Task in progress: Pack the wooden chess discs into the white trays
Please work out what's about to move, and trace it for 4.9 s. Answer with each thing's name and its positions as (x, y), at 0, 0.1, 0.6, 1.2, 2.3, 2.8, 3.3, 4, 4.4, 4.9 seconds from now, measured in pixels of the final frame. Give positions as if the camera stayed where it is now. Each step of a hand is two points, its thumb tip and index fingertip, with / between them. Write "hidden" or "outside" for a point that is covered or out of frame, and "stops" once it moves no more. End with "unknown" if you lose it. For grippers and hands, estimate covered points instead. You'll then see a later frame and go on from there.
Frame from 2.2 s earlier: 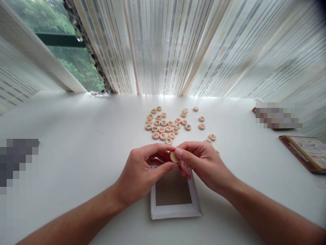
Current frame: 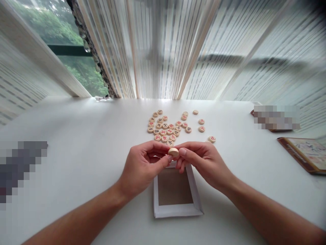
wooden disc with black 将 character: (173, 152) (173, 152) (174, 151) (172, 162) (159, 167) stops
left hand: (177, 160)/(173, 151) (175, 159)/(173, 152) (173, 156)/(172, 152) (158, 145)/(163, 143) (161, 143)/(163, 147) (161, 143)/(161, 146) (155, 136)/(156, 140) (155, 138)/(157, 140) stops
right hand: (176, 150)/(169, 153) (174, 154)/(169, 154) (173, 161)/(169, 151) (174, 168)/(167, 163) (160, 171)/(161, 175) (159, 171)/(160, 175) (161, 171)/(159, 176) (162, 170)/(162, 176) (162, 171)/(162, 176) (162, 176)/(162, 179)

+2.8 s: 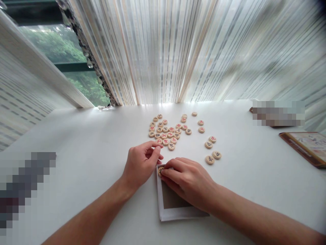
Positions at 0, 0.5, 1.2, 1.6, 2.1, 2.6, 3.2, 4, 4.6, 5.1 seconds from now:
left hand: (162, 147)/(163, 150) (156, 141)/(157, 144) (157, 142)/(158, 144) (157, 143)/(158, 145) (158, 143)/(159, 145) (159, 144)/(159, 148) (161, 146)/(162, 150) (156, 141)/(156, 145) (157, 142)/(157, 147) (158, 143)/(158, 149)
right hand: (163, 174)/(164, 179) (164, 175)/(163, 179) (165, 173)/(166, 179) (165, 174)/(166, 179) (165, 179)/(165, 183) (164, 184)/(166, 188) (164, 186)/(164, 186) (165, 185)/(166, 189) (172, 167)/(172, 174) (183, 137)/(182, 141)

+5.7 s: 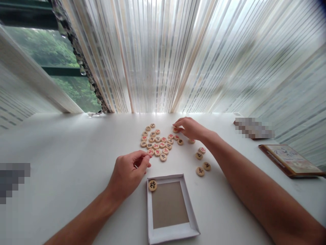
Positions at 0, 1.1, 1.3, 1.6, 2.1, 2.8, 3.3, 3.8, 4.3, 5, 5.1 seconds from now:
wooden disc with red 帅 character: (187, 125) (187, 125) (187, 125) (189, 126) (196, 124) (171, 162) (165, 185) (167, 182) (170, 182) (170, 177) (171, 177)
wooden disc with red character: (176, 126) (185, 131) stops
left hand: (150, 156)/(151, 161) (151, 156)/(151, 161) (151, 157)/(151, 161) (151, 157)/(151, 161) (151, 157)/(151, 162) (155, 161)/(159, 164) (174, 181)/(176, 182) (174, 179)/(180, 180) (178, 186)/(181, 177) (177, 184)/(176, 168) (177, 184)/(177, 169)
right hand: (180, 128)/(172, 128) (185, 127)/(185, 129) (189, 122)/(185, 118) (185, 126)/(184, 126) (190, 125)/(191, 123) (172, 160)/(167, 149) (168, 195)/(169, 174) (174, 181)/(171, 176) (174, 183)/(174, 179) (174, 179)/(171, 168) (173, 184)/(171, 170)

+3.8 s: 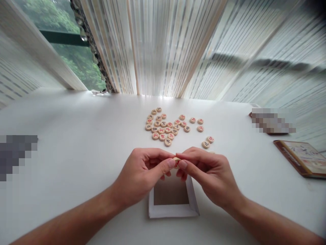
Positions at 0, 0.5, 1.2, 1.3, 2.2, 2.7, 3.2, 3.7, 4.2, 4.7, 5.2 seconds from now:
wooden disc with red 帅 character: (176, 162) (178, 163) (179, 158) (179, 159) (181, 164) (184, 164) (184, 167) (181, 162) stops
left hand: (179, 162)/(185, 163) (183, 170)/(187, 161) (182, 167)/(182, 152) (183, 167)/(183, 153) (182, 172)/(185, 156) (179, 171)/(188, 159) (184, 179)/(186, 165) (176, 167)/(182, 162) (178, 165)/(180, 153) (180, 164)/(181, 153) (180, 160)/(182, 160)
right hand: (179, 164)/(177, 159) (179, 166)/(180, 162) (180, 162)/(176, 152) (178, 167)/(176, 153) (182, 161)/(179, 163) (177, 182)/(182, 165) (180, 180)/(182, 166) (181, 169)/(183, 162) (181, 166)/(181, 152) (180, 165)/(179, 152) (179, 170)/(182, 162)

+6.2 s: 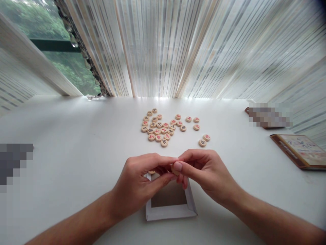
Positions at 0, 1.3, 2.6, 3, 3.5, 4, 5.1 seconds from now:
wooden disc with red 帅 character: (175, 168) (173, 163) (170, 164) (153, 170) stops
left hand: (176, 174)/(185, 165) (175, 164)/(178, 157) (153, 149)/(160, 142) (150, 140)/(156, 141) (149, 139)/(156, 141) (146, 136)/(152, 138) (145, 135)/(148, 136)
right hand: (171, 172)/(174, 172) (170, 185)/(171, 164) (170, 169)/(168, 165) (156, 172)/(152, 172) (155, 171)/(150, 170) (185, 148)/(181, 148) (203, 124)/(200, 129)

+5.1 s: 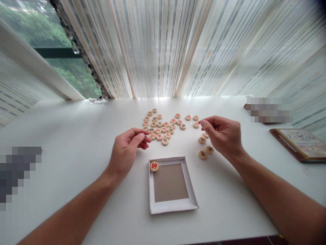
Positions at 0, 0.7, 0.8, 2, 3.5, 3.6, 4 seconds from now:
right hand: (201, 121)/(199, 126) (200, 123)/(198, 128) (200, 123)/(198, 128) (197, 125)/(197, 130) (195, 127)/(195, 133) stops

